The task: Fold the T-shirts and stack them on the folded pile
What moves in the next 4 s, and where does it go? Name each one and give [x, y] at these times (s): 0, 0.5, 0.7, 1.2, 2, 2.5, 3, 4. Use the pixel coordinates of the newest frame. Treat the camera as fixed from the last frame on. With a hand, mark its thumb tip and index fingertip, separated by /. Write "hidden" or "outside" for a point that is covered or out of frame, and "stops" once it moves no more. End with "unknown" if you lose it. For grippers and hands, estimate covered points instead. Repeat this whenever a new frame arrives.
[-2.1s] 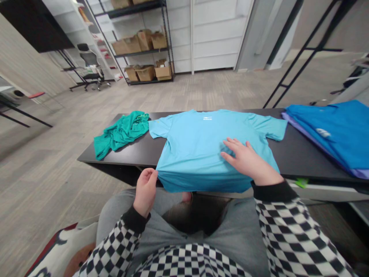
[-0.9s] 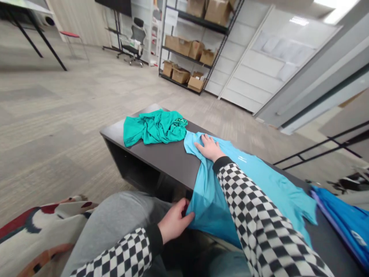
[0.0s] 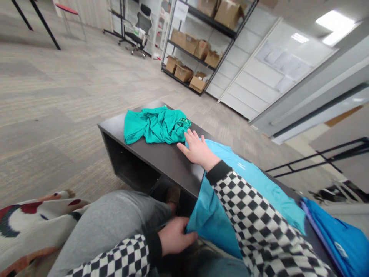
light blue T-shirt: [245, 181] [240, 187] [241, 187] [246, 192] [239, 202] [228, 198] [232, 199] [228, 197]
crumpled green T-shirt: [157, 126] [138, 122] [140, 119] stops
left hand: [198, 236]/[196, 238] [199, 238]/[197, 237] [197, 238]/[196, 233] [187, 231]/[186, 230] [222, 175]/[212, 176] [197, 149]/[196, 141] [215, 150]/[211, 142] [236, 166]/[230, 151]
right hand: [178, 144]/[182, 135] [149, 128]/[153, 124] [174, 130]/[179, 122] [188, 141]/[192, 131] [296, 205]/[291, 198] [279, 201]/[282, 195] [287, 195]/[289, 188] [259, 177]/[257, 169]

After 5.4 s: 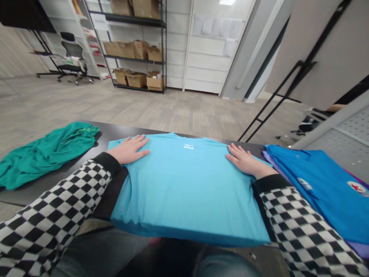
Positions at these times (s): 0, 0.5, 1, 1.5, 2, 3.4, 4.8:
left hand: [149, 151]/[149, 138] [175, 150]/[176, 140] [186, 163]/[183, 143] [187, 167]/[186, 147] [199, 154]/[195, 141] outside/[291, 254] [183, 169]/[180, 152]
right hand: [227, 154]/[227, 147] [217, 151]/[218, 140] [202, 161]/[205, 145] [201, 167]/[202, 149] [223, 151]/[223, 143] [234, 152]/[235, 145] [234, 148]/[235, 142]

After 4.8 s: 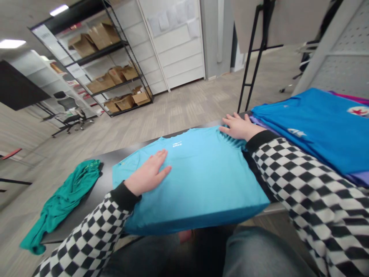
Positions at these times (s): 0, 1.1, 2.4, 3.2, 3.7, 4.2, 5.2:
light blue T-shirt: [189, 178] [184, 170] [185, 181] [184, 183] [175, 189] [171, 194] [171, 185]
left hand: [170, 168]/[166, 153] [204, 213]/[197, 181] [111, 176]/[111, 175] [112, 177]/[113, 174] [112, 178]/[115, 175] [112, 178]/[114, 177] [184, 245]/[196, 243]
right hand: [218, 127]/[220, 120] [170, 148]/[164, 141] [248, 127]/[244, 125] [236, 121]/[240, 121] [167, 137]/[168, 135] [159, 139]/[160, 141] [240, 213]/[240, 208]

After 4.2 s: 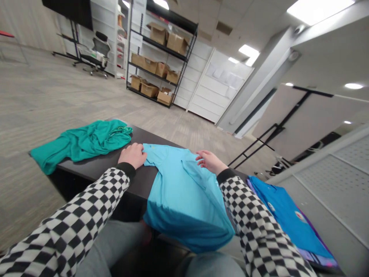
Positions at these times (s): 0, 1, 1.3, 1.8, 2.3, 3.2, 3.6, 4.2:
light blue T-shirt: [184, 196] [188, 190] [195, 198] [196, 197] [193, 195] [194, 197] [192, 196] [192, 199]
left hand: [143, 152]/[143, 152] [208, 234]/[214, 237] [225, 248]/[223, 246] [222, 236]/[212, 237] [221, 236]/[214, 239] [218, 239]/[210, 247] [213, 254]/[204, 253] [203, 185]/[201, 186]
right hand: [197, 153]/[196, 155] [228, 237]/[227, 234] [229, 245]/[226, 246] [219, 249]/[214, 252] [215, 235]/[213, 236] [228, 235]/[227, 234] [224, 235]/[222, 238] [224, 235]/[222, 239]

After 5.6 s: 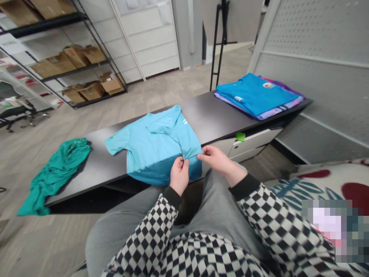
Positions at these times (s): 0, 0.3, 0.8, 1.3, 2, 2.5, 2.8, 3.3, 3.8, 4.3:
light blue T-shirt: [161, 145] [161, 145] [161, 145] [162, 146] [162, 146] [161, 146] [164, 146] [169, 146] [170, 140] [167, 142]
left hand: [190, 159]/[188, 161] [192, 159]/[188, 160] [187, 159]/[184, 160] [185, 157]/[186, 159] [101, 139]/[102, 142] [116, 130]/[111, 129] [147, 105]/[146, 102] [161, 104]/[161, 106] [129, 190]/[132, 190] [144, 171]/[143, 173]
right hand: [196, 155]/[201, 155] [196, 154]/[199, 155] [194, 153]/[199, 154] [195, 151]/[199, 154] [201, 152]/[200, 151] [204, 150]/[202, 151] [201, 152]/[198, 153] [207, 154]/[203, 154] [188, 168]/[187, 172] [152, 177]/[150, 167]

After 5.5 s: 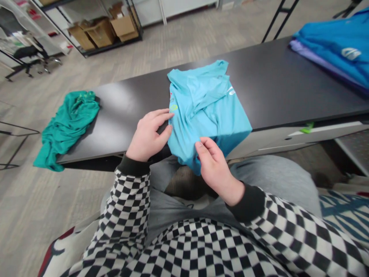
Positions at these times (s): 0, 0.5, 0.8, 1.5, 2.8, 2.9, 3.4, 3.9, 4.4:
light blue T-shirt: [206, 114] [206, 115] [207, 115] [210, 122] [203, 117] [203, 117] [204, 118] [207, 113] [205, 114]
left hand: [172, 127]/[175, 117] [174, 129]/[176, 120] [171, 130]/[176, 117] [211, 111]/[207, 107] [204, 77]/[200, 80] [204, 71]/[200, 75] [205, 67]/[204, 66] [191, 99]/[193, 94] [197, 107]/[197, 93]
right hand: [195, 141]/[194, 148] [199, 142]/[207, 157] [193, 148]/[197, 160] [190, 143]/[191, 152] [188, 150]/[195, 158] [187, 151]/[193, 157] [190, 149]/[195, 158] [202, 142]/[205, 156] [210, 140]/[210, 150]

